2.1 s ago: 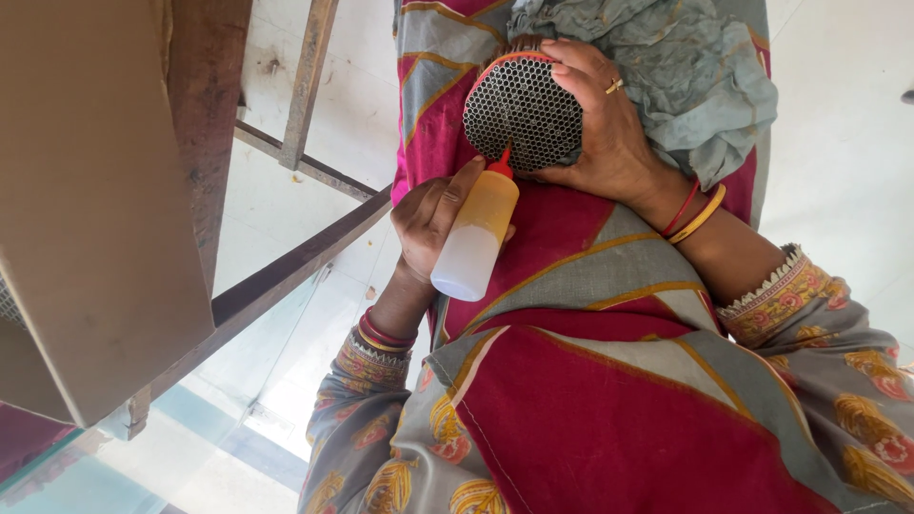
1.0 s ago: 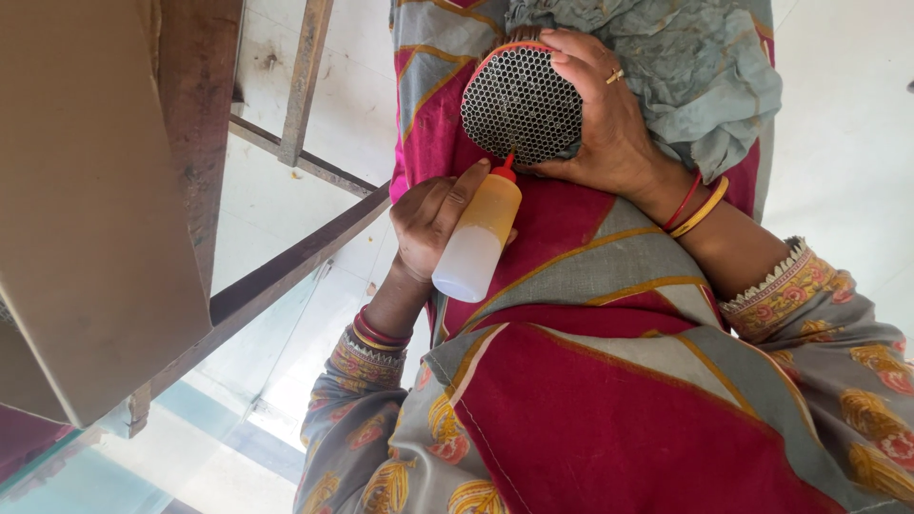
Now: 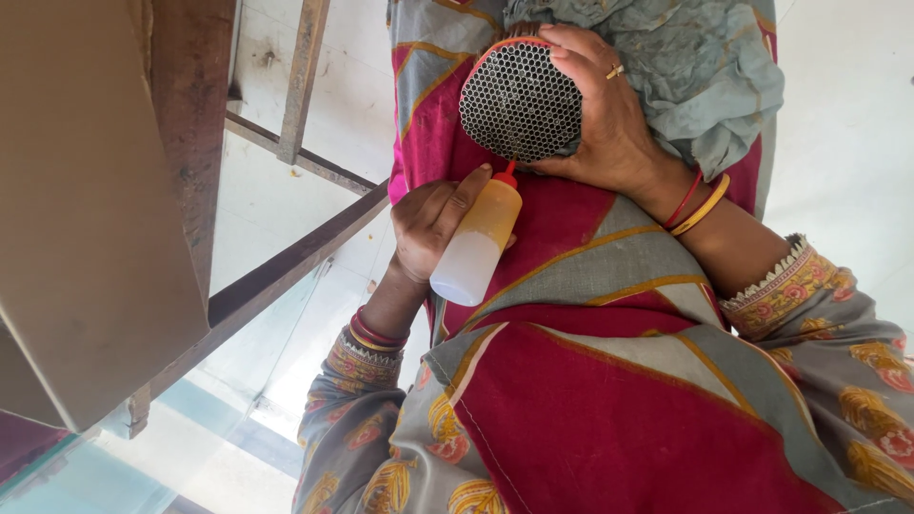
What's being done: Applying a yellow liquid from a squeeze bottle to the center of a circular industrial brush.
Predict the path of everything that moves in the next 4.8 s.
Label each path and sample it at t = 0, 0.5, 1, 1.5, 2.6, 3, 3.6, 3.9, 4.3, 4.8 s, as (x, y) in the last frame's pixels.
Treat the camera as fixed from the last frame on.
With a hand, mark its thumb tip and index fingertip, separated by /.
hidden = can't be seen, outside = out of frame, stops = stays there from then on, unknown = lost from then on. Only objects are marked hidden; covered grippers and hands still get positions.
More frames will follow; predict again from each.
squeeze bottle with red nozzle: (478, 238) (478, 238) (436, 219) (446, 172) (456, 185) (460, 183) (459, 194) (463, 190) (467, 194) (468, 199)
left hand: (518, 226)/(484, 164) (516, 231)/(485, 166) (486, 208)/(450, 161) (487, 153)/(445, 96) (499, 162)/(457, 111) (501, 164)/(452, 105) (505, 175)/(463, 123) (504, 171)/(460, 118) (509, 174)/(464, 121) (512, 180)/(464, 126)

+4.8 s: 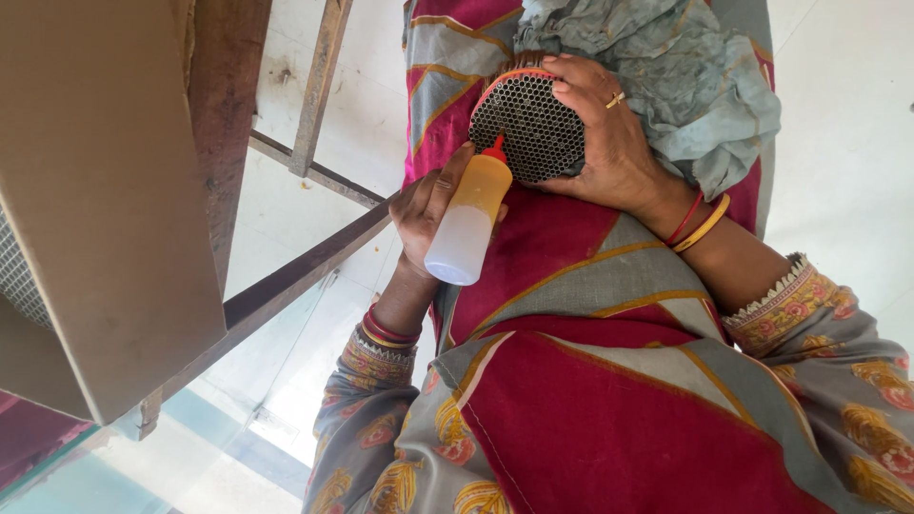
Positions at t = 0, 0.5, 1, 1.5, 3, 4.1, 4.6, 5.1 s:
squeeze bottle with red nozzle: (470, 216) (472, 220) (474, 225) (474, 230) (467, 238) (467, 245) (467, 248) (466, 253)
round honeycomb brush with orange band: (528, 126) (528, 125) (529, 124) (532, 123) (508, 124) stops
left hand: (513, 197)/(466, 147) (511, 201)/(468, 156) (512, 205)/(470, 159) (515, 211)/(476, 168) (503, 222)/(461, 171) (504, 229)/(467, 178) (505, 233)/(470, 178) (507, 240)/(472, 184)
right hand: (523, 178)/(556, 88) (522, 176)/(556, 89) (525, 174)/(556, 85) (526, 176)/(560, 86) (508, 173)/(534, 87) stops

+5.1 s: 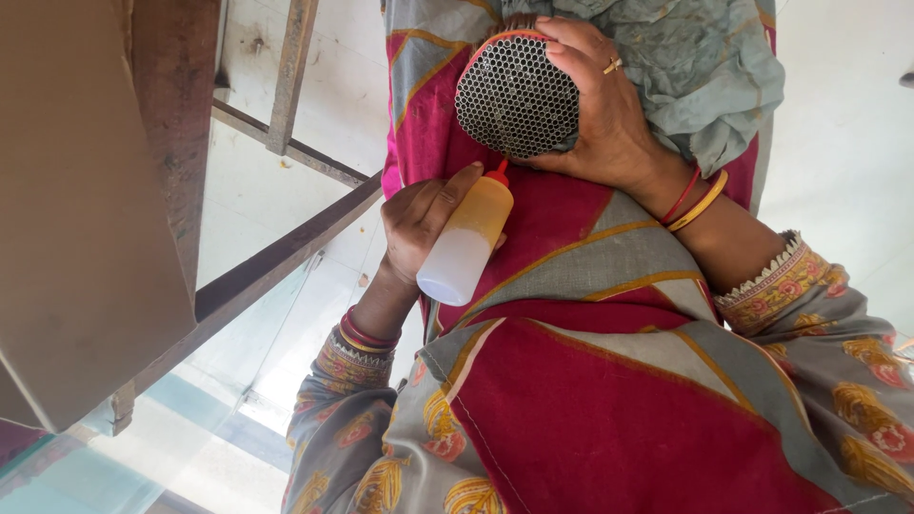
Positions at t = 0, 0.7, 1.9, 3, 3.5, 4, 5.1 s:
squeeze bottle with red nozzle: (467, 237) (435, 176) (450, 181) (456, 193) (460, 196) (461, 202) (466, 208)
left hand: (510, 224)/(475, 163) (480, 158)/(437, 106) (494, 162)/(448, 102) (501, 173)/(457, 117) (505, 177)/(462, 125) (505, 184)/(461, 127) (508, 190)/(463, 134)

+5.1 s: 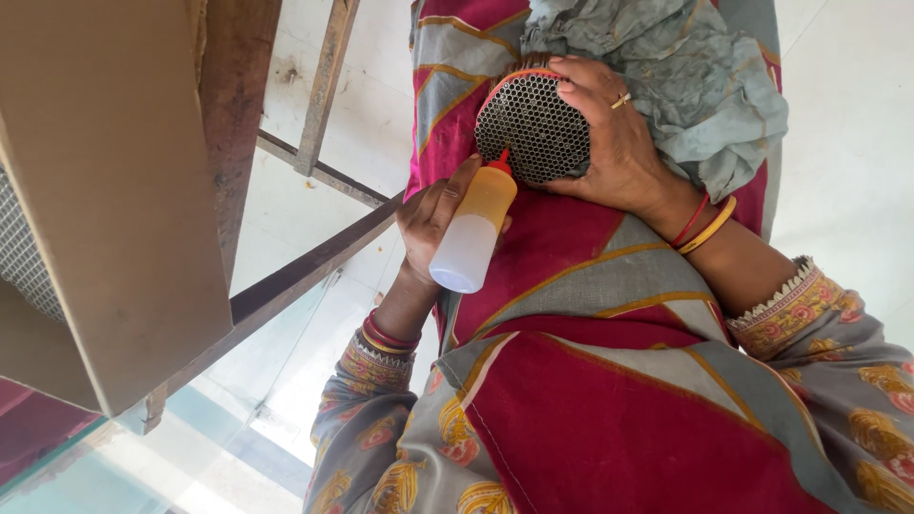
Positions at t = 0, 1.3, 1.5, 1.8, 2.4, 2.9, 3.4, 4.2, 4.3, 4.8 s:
squeeze bottle with red nozzle: (474, 227) (479, 240) (477, 240) (477, 246) (478, 245) (479, 250) (475, 255) (447, 202) (449, 203) (454, 209)
left hand: (513, 210)/(471, 159) (518, 225)/(478, 171) (515, 225)/(476, 172) (516, 234)/(476, 176) (513, 231)/(480, 179) (516, 237)/(482, 181) (513, 243)/(486, 192) (488, 184)/(450, 140) (489, 182)/(447, 138) (494, 187)/(455, 140)

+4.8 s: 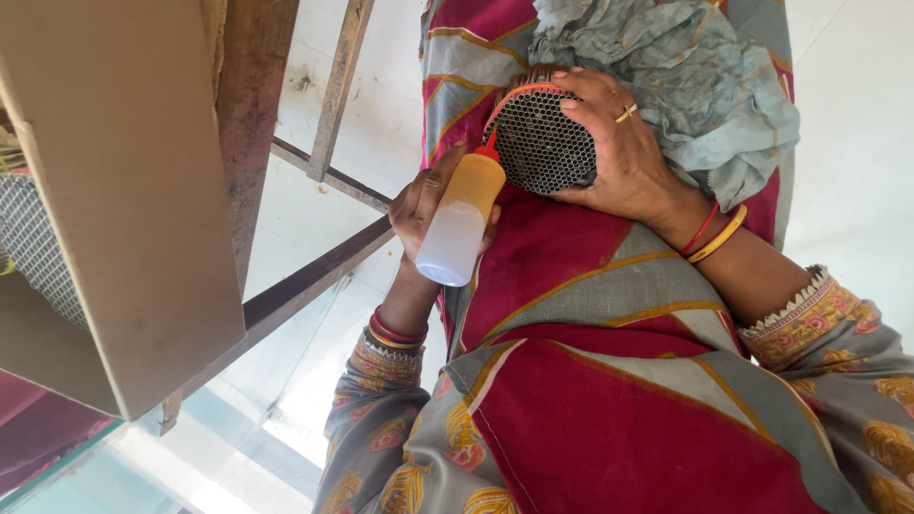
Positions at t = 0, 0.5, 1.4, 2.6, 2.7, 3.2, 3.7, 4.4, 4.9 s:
squeeze bottle with red nozzle: (461, 217) (468, 221) (472, 229) (480, 233) (480, 236) (480, 253) (475, 243) (482, 242) (483, 244)
left hand: (501, 195)/(462, 149) (509, 200)/(466, 152) (512, 209)/(474, 166) (518, 215)/(477, 168) (520, 217)/(480, 171) (518, 233)/(489, 200) (513, 221)/(481, 189) (517, 222)/(477, 179) (519, 225)/(479, 179)

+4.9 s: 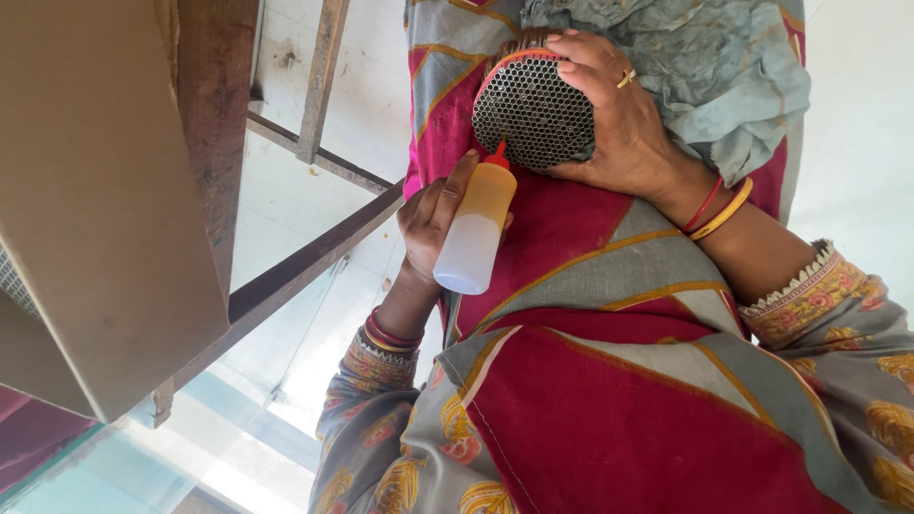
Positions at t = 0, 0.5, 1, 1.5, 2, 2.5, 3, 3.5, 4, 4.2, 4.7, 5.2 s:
squeeze bottle with red nozzle: (477, 226) (477, 228) (478, 232) (479, 237) (478, 242) (462, 240) (461, 198) (465, 201) (467, 204) (466, 211) (467, 217) (471, 220)
left hand: (515, 205)/(471, 156) (515, 210)/(471, 162) (517, 215)/(473, 165) (518, 222)/(476, 168) (519, 228)/(478, 171) (504, 223)/(473, 176) (501, 176)/(450, 124) (506, 180)/(458, 133) (505, 181)/(458, 140) (506, 187)/(460, 147) (508, 194)/(461, 151) (511, 198)/(464, 150)

